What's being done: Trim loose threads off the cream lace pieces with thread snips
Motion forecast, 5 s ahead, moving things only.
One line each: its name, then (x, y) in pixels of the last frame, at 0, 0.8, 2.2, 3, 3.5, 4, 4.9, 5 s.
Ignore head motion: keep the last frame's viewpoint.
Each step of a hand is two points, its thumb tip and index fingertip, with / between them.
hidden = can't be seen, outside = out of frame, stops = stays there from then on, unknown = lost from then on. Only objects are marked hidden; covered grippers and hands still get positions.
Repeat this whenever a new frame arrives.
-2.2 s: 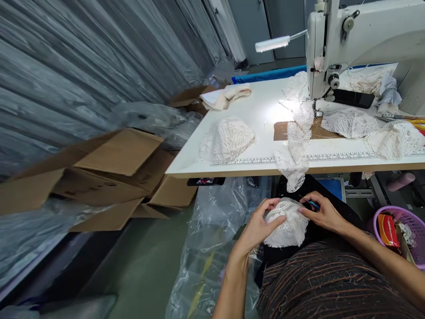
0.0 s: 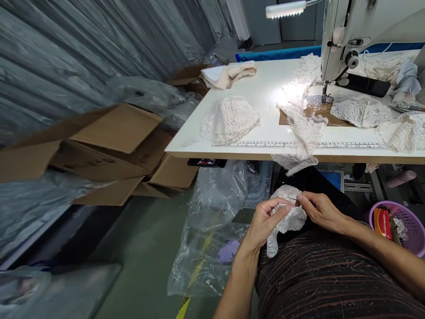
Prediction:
blue thread snips: (297, 200) (319, 184) (297, 189) (311, 193) (328, 179) (335, 185) (402, 180) (424, 182)
cream lace piece: (276, 229) (283, 180) (283, 202) (284, 199) (283, 199) (286, 214) (313, 205) (316, 201)
cream lace piece: (294, 163) (294, 163) (296, 205) (295, 201) (325, 193) (328, 203) (399, 203) (415, 203)
left hand: (293, 205)/(296, 207) (295, 176)/(292, 172) (299, 198)/(299, 199) (302, 190)/(302, 194) (294, 197)/(288, 184) (296, 199)/(291, 183) (321, 194)/(321, 198) (320, 194)/(322, 191)
right hand: (294, 197)/(299, 213) (307, 182)/(309, 189) (298, 184)/(299, 203) (295, 196)/(299, 200) (318, 184)/(317, 190) (321, 189)/(321, 193) (386, 182)/(375, 188) (409, 179)/(391, 186)

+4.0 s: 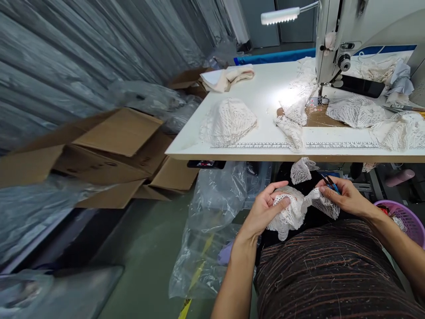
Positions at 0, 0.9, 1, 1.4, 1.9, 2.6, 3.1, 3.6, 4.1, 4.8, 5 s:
blue thread snips: (331, 184) (396, 178) (416, 180) outside outside outside (350, 192) (332, 193) (331, 189) (334, 198) (332, 197)
cream lace piece: (284, 213) (311, 205) (314, 201) (309, 198) (309, 198) (309, 198) hidden hidden hidden hidden hidden
cream lace piece: (323, 201) (391, 200) (405, 200) outside outside outside (345, 196) (310, 200) (310, 202) (310, 208) (309, 208)
cream lace piece: (397, 133) (397, 133) (397, 133) (397, 133) (383, 139) (370, 185) (309, 201) (302, 204) (301, 205) (301, 210) (301, 210)
left hand: (293, 198)/(289, 183) (319, 193)/(318, 197) (317, 193)/(320, 190) (407, 127)/(407, 127) (403, 121)/(407, 119) (410, 175)/(389, 169) (334, 195)/(325, 199) (315, 192)/(311, 195) (314, 196)/(310, 187) (315, 198)/(304, 197) (315, 200)/(302, 190)
right hand: (317, 188)/(317, 192) (379, 180)/(369, 186) (401, 177)/(385, 184) outside outside (419, 158)/(398, 163) (329, 208)/(325, 203) (319, 193)/(316, 198) (314, 191)/(317, 197) (319, 198)/(320, 202) (316, 196)/(322, 200)

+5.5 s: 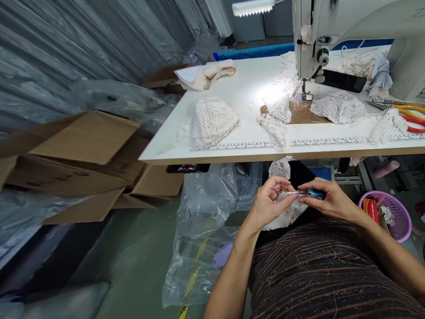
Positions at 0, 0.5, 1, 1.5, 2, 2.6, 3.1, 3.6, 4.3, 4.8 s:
blue thread snips: (311, 193) (302, 183) (295, 184) (296, 184) (295, 196) (331, 137) (324, 132) stops
cream lace piece: (288, 209) (280, 206) (277, 207) (275, 206) (276, 209) (287, 208) hidden hidden hidden hidden
cream lace piece: (286, 211) (278, 207) (274, 208) (271, 209) (276, 209) (287, 208) (313, 192) (328, 193) (305, 201) (297, 223)
cream lace piece: (388, 127) (388, 127) (388, 127) (388, 127) (388, 127) (388, 127) (376, 124) (372, 129) (384, 122) (288, 198)
left hand: (299, 195)/(289, 186) (267, 202)/(269, 198) (268, 193)/(268, 197) (269, 185)/(270, 184) (281, 196)/(280, 187) (302, 189)/(305, 186) (311, 185)/(311, 189) (333, 189)/(324, 197) (317, 195)/(313, 199) (297, 216)/(301, 218)
right hand: (299, 199)/(296, 193) (289, 187)/(295, 191) (282, 186)/(288, 188) (281, 187)/(287, 188) (281, 198)/(287, 200) (326, 138)/(322, 133) (396, 111)/(388, 103) (392, 118)/(388, 124) (406, 99)/(409, 107) (310, 198)/(298, 210)

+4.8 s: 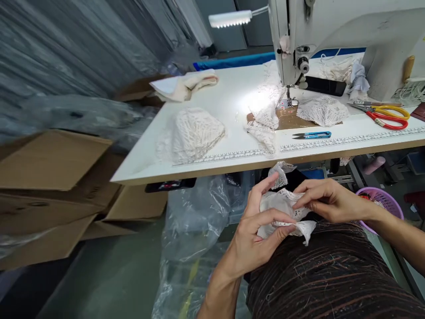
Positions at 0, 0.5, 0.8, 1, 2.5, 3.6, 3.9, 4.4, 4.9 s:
blue thread snips: (312, 136) (312, 136) (312, 136) (312, 136) (312, 136) (294, 183) (299, 232) (292, 200) (277, 201)
cream lace piece: (292, 230) (285, 226) (279, 219) (281, 217) (270, 218) stops
cream lace piece: (282, 206) (277, 213) (277, 213) (279, 213) (265, 220) (259, 225) stops
cream lace piece: (280, 173) (280, 173) (280, 173) (280, 173) (280, 173) (279, 177) (276, 238) (271, 224) (269, 220)
cream lace piece: (262, 136) (262, 136) (262, 136) (262, 136) (262, 136) (262, 136) (261, 178) (257, 170) (257, 170)
left hand: (293, 223)/(297, 224) (288, 217)/(290, 218) (285, 214)/(285, 215) (281, 213)/(281, 215) (262, 195)/(260, 187) (265, 173)/(268, 170) (262, 202)/(293, 200) (277, 210)/(274, 204) (272, 206)/(278, 207)
right hand: (304, 202)/(292, 216) (296, 222)/(289, 226) (287, 217)/(288, 221) (287, 213)/(286, 220) (290, 197)/(281, 199) (275, 187)/(280, 194) (273, 249)/(281, 254) (283, 207)/(290, 218) (272, 198)/(286, 212)

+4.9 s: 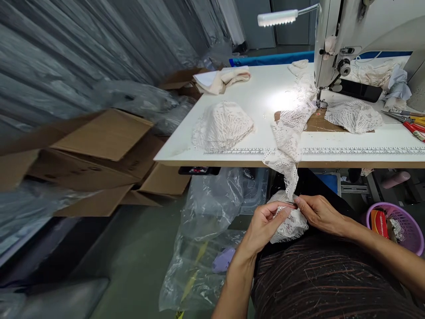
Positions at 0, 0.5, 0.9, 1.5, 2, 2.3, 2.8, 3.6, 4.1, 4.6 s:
blue thread snips: (296, 203) (312, 192) (326, 183) (321, 205) (308, 193) (301, 192) (311, 189) (329, 185) (312, 194) (314, 208)
cream lace piece: (287, 220) (284, 217) (288, 210) (273, 193) (282, 208) (281, 207) (282, 208) (275, 205) (303, 234) (297, 223)
cream lace piece: (284, 168) (284, 168) (304, 176) (305, 191) (301, 214) (298, 213) (296, 214) (318, 199) (303, 202) (299, 217)
cream lace piece: (288, 139) (288, 139) (288, 139) (293, 148) (290, 158) stops
left hand: (293, 208)/(296, 209) (294, 208)/(297, 211) (292, 200)/(294, 206) (292, 190)/(293, 178) (302, 202)/(300, 204) (299, 201)/(301, 202) (300, 202)/(297, 207) (286, 204)/(281, 186) (308, 221)/(308, 201) (304, 215)/(300, 191)
right hand: (292, 199)/(304, 215) (292, 204)/(300, 217) (306, 183)/(312, 176) (309, 204)/(307, 208) (307, 197)/(308, 209) (299, 187)/(301, 202) (298, 196)/(305, 208) (316, 188)/(320, 193) (298, 197)/(301, 201) (304, 220)/(297, 221)

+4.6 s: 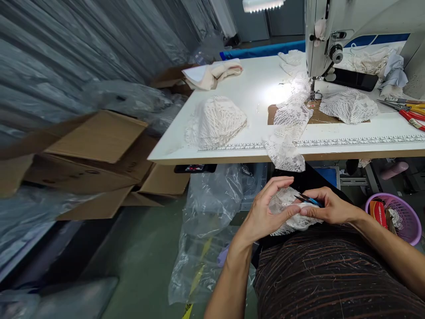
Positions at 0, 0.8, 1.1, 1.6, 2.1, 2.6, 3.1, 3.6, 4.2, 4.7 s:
blue thread snips: (309, 200) (310, 191) (305, 189) (308, 186) (306, 186) (306, 185) (304, 190) (303, 191) (320, 173) (315, 180)
cream lace piece: (292, 215) (286, 214) (285, 215) (287, 213) (289, 208) (287, 207) (287, 214) (286, 210) (284, 207) (282, 209)
cream lace piece: (292, 208) (287, 212) (286, 213) (289, 212) (293, 206) (291, 205) (288, 213) (286, 210) (284, 207) (282, 209)
left hand: (299, 207)/(296, 184) (291, 197)/(288, 197) (290, 196)/(283, 197) (290, 194)/(289, 187) (291, 192)/(283, 193) (286, 190)/(277, 176) (287, 198)/(283, 182) (286, 196)/(284, 195) (273, 190)/(273, 186) (259, 191)/(257, 185)
right hand: (298, 212)/(293, 214) (299, 197)/(291, 195) (293, 196)/(290, 200) (293, 192)/(293, 195) (293, 193)/(294, 198) (293, 192)/(292, 195) (293, 196)/(291, 200) (291, 198)/(289, 202) (307, 169)/(309, 177) (295, 179)/(304, 190)

